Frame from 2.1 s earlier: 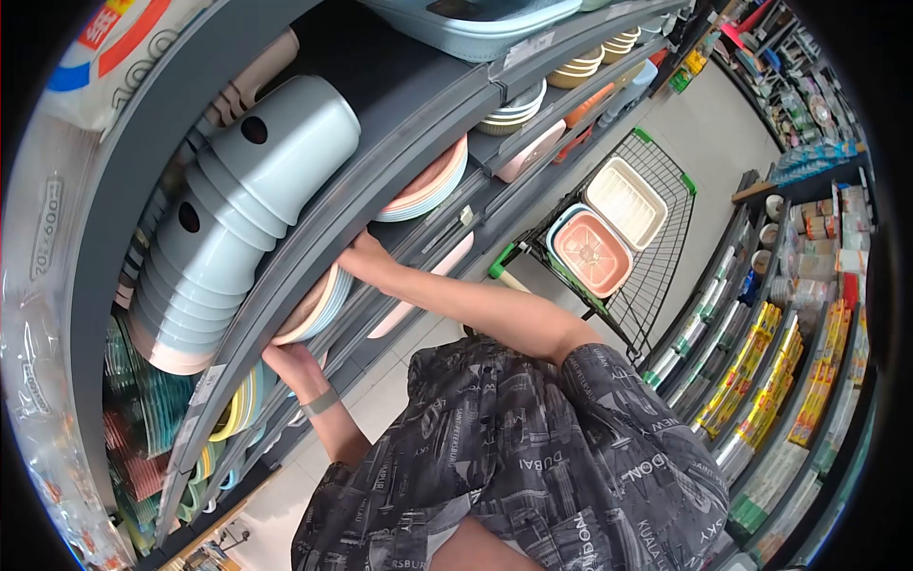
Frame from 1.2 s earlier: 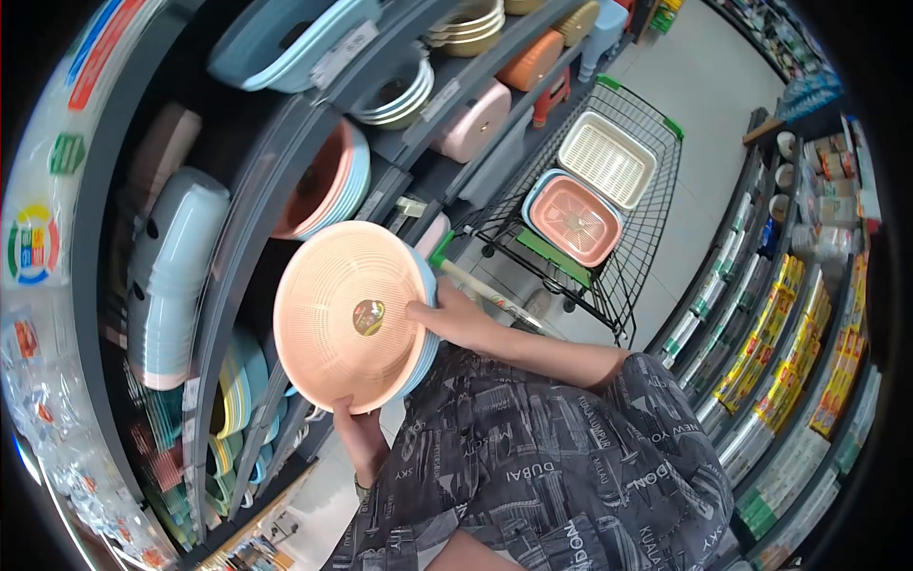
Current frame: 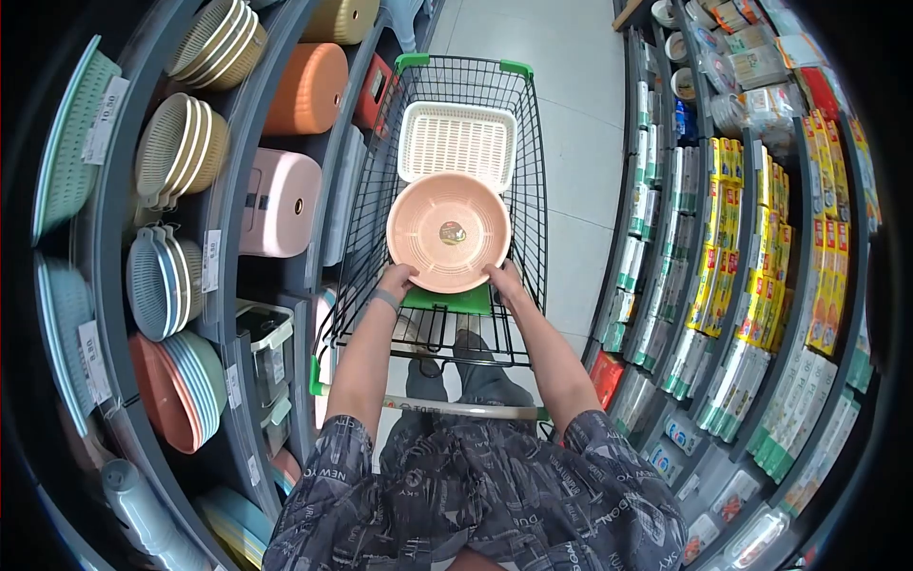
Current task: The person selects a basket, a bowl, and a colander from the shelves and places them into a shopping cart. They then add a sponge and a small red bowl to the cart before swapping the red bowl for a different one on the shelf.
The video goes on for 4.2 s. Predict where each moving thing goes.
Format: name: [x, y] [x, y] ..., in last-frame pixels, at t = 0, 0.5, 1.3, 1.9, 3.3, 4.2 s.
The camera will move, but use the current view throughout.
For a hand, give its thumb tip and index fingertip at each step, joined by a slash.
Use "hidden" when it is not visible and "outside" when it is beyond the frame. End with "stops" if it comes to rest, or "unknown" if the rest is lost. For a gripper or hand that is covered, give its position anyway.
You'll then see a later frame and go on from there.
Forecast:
black wire shopping cart with green trim: [447, 236] [447, 236] [447, 236] [447, 236] [447, 236] [438, 199]
stack of round strainer baskets, peach on top: [449, 233] [450, 236] [440, 258] stops
stack of round strainer bowls, coral pink on top: [177, 388] [177, 388] [177, 388] [200, 427] [447, 229] [498, 41]
left hand: [417, 269]/[416, 260] [413, 259]/[404, 262] [212, 452]/[215, 439] [205, 454]/[200, 437] [407, 244]/[408, 244] [338, 315]/[321, 300]
right hand: [484, 267]/[488, 258] [488, 257]/[512, 266] [201, 385]/[215, 358] [186, 404]/[204, 371] [484, 250]/[480, 258] [490, 300]/[504, 299]

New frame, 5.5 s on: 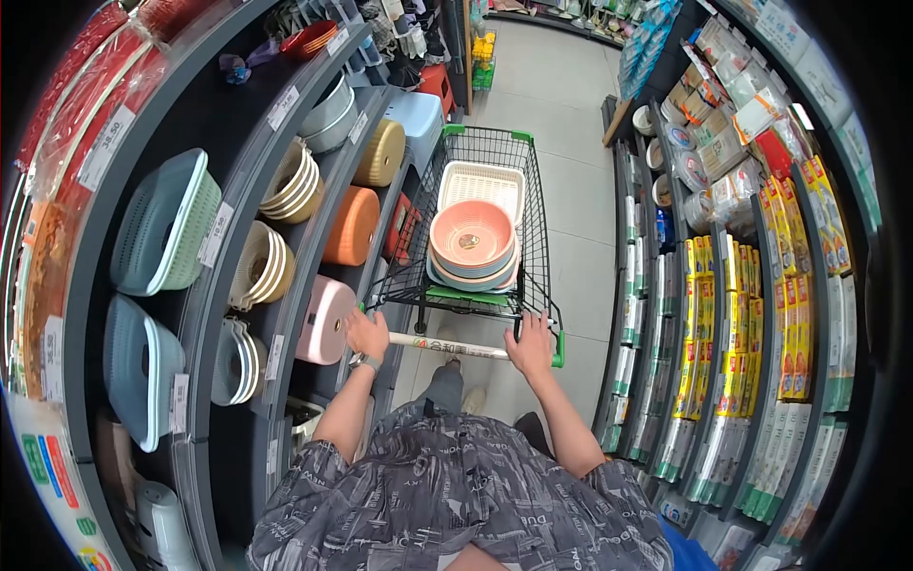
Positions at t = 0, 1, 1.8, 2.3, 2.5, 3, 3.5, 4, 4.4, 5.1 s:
black wire shopping cart with green trim: [475, 246] [489, 188] [499, 158] [504, 144] stops
light blue colander with gold handles: [327, 110] [327, 110] [327, 110] [327, 110] [327, 110] [327, 110] [335, 111] [340, 101] [365, 79] [488, 98]
left hand: [376, 314]/[360, 312] [401, 232]/[385, 216] [421, 183]/[406, 168] [426, 166]/[414, 149] [429, 160]/[417, 144] [395, 128]/[371, 124] [339, 107]/[305, 115] [352, 110]/[312, 109] [375, 119]/[353, 103] [463, 108]/[452, 98]
right hand: [510, 331]/[529, 314] [532, 254]/[540, 239] [540, 204]/[551, 192] [544, 178]/[554, 169] [543, 172]/[554, 163] [452, 102]/[454, 102] [338, 69]/[335, 75] [352, 56]/[337, 71] [391, 49]/[379, 54] [518, 112]/[524, 110]

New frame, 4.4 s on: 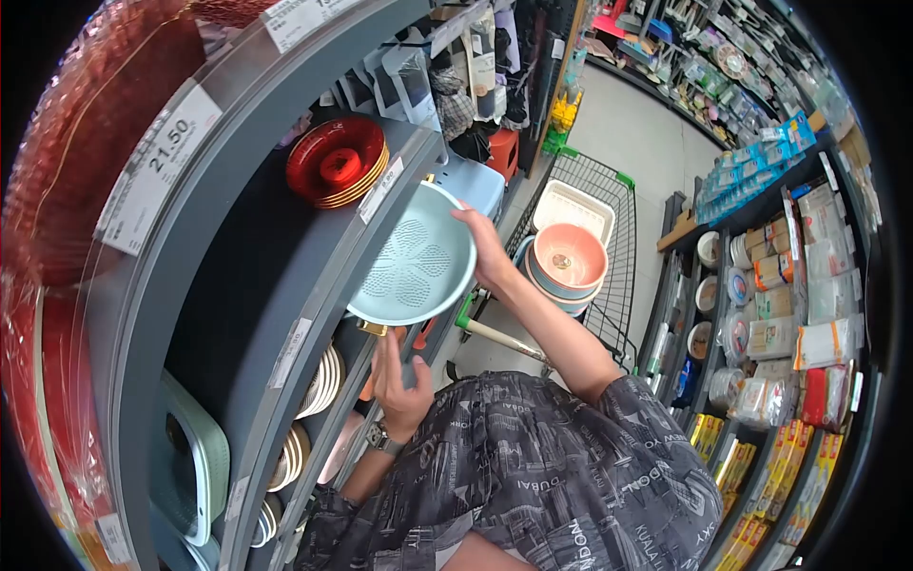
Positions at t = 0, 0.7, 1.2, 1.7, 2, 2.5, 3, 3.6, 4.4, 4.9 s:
light blue colander with gold handles: [411, 257] [557, 287] [569, 244] [558, 263] [561, 264] [571, 257] stops
light blue colander with gold handles: [370, 278] [370, 278] [370, 278] [370, 278] [370, 278] [370, 278] [370, 278] [366, 287] [452, 244] [573, 245]
left hand: [414, 359]/[387, 330] [530, 307]/[521, 278] [564, 248]/[556, 240] [550, 270]/[541, 250] [549, 270]/[533, 257] [510, 316]/[508, 313] [365, 329]/[353, 322] [358, 309]/[348, 308] [439, 306]/[423, 286] [533, 257]/[533, 242]
right hand: [457, 212]/[439, 202] [592, 309]/[599, 298] [596, 259]/[609, 252] [586, 278]/[601, 268] [589, 278]/[609, 275] [548, 268]/[547, 269] [404, 225]/[406, 222] [381, 229]/[377, 225] [499, 241]/[502, 224] [590, 277]/[594, 278]

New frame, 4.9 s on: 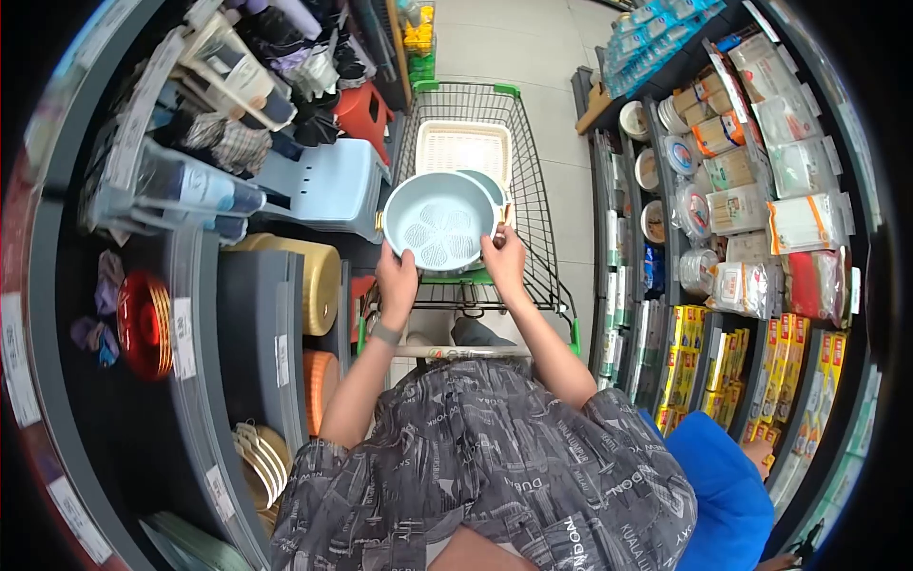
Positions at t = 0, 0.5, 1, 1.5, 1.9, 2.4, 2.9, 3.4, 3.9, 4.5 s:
black wire shopping cart with green trim: [465, 211] [465, 211] [465, 211] [462, 209] [459, 200] [464, 165] [470, 137] [473, 119] [466, 98] [468, 72]
light blue colander with gold handles: [439, 223] [467, 198] [463, 195] [475, 45] stops
left hand: [405, 249]/[400, 230] [439, 214]/[433, 203] [440, 215]/[423, 206] [372, 317]/[354, 305] [370, 308]/[356, 299] [367, 256]/[356, 252] [373, 212]/[360, 217] [374, 186]/[362, 194] [377, 159]/[364, 166] [381, 129]/[371, 137]
right hand: [484, 237]/[492, 232] [500, 212]/[506, 210] [492, 210]/[506, 213] [559, 276]/[571, 273] [556, 281]/[565, 287] [556, 241]/[563, 246] [548, 207]/[563, 208] [545, 182]/[560, 184] [542, 158]/[560, 164] [565, 143]/[567, 159]

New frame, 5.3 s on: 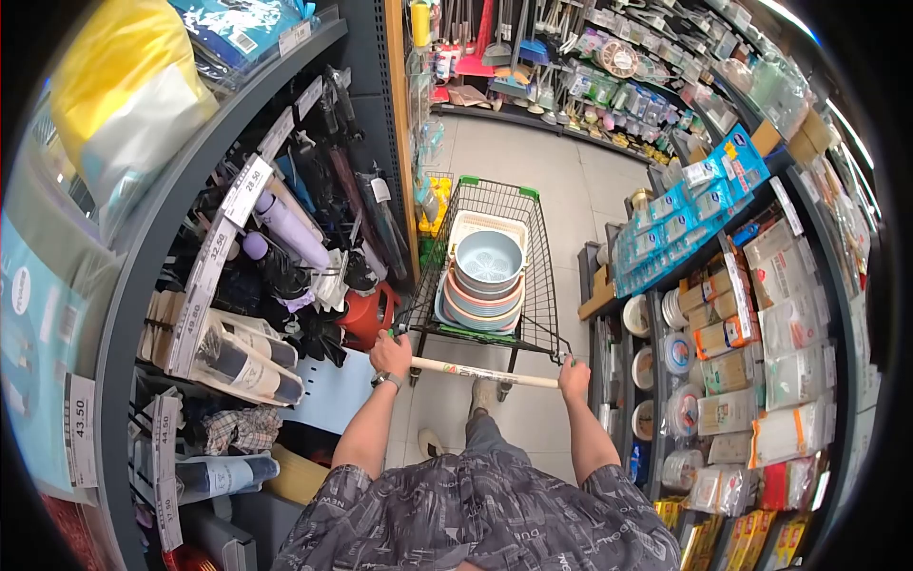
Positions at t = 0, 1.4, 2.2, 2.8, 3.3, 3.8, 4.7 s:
black wire shopping cart with green trim: [485, 281] [495, 233] [493, 236] [493, 228] stops
flat packet with gold scouring pad: hidden [416, 113] [416, 113] [416, 113] [429, 105] [488, 109] [506, 188]
left hand: [398, 335]/[387, 338] [425, 278]/[416, 285] [424, 284]/[405, 284] [425, 131]/[415, 123] [432, 112]/[425, 112] [487, 117]/[484, 118] [479, 177]/[476, 177]
right hand: [569, 353]/[570, 366] [581, 289]/[582, 302] [585, 281]/[589, 291] [449, 113]/[446, 109] [437, 97]/[433, 103] [494, 107]/[489, 116] [501, 175]/[499, 178]

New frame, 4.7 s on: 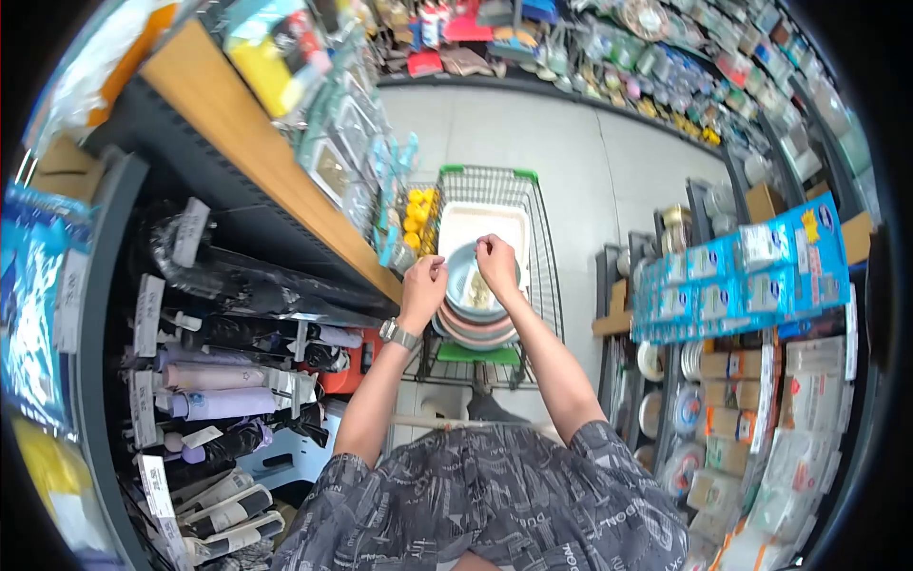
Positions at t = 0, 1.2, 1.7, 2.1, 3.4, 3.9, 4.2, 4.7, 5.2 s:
black wire shopping cart with green trim: [481, 285] [481, 285] [481, 285] [481, 285] [479, 299] [472, 310] [472, 326] [475, 349] [478, 370]
multicolour sponge pack: [274, 54] [321, 19] [343, 39] [463, 250] [488, 279] stops
left hand: [444, 265]/[441, 261] [349, 40]/[259, 22] [365, 76]/[275, 53] [458, 268]/[440, 245] [398, 377]/[382, 360] [392, 388]/[376, 370] [389, 403]/[372, 384] [381, 414]/[367, 407] [383, 437]/[368, 441]
right hand: [482, 241]/[480, 241] [368, 2]/[345, 18] [386, 21]/[378, 22] [484, 260]/[485, 261] [561, 380]/[580, 383] [563, 400]/[572, 407] [557, 414]/[568, 421] [548, 437]/[556, 441] [543, 456]/[560, 441]

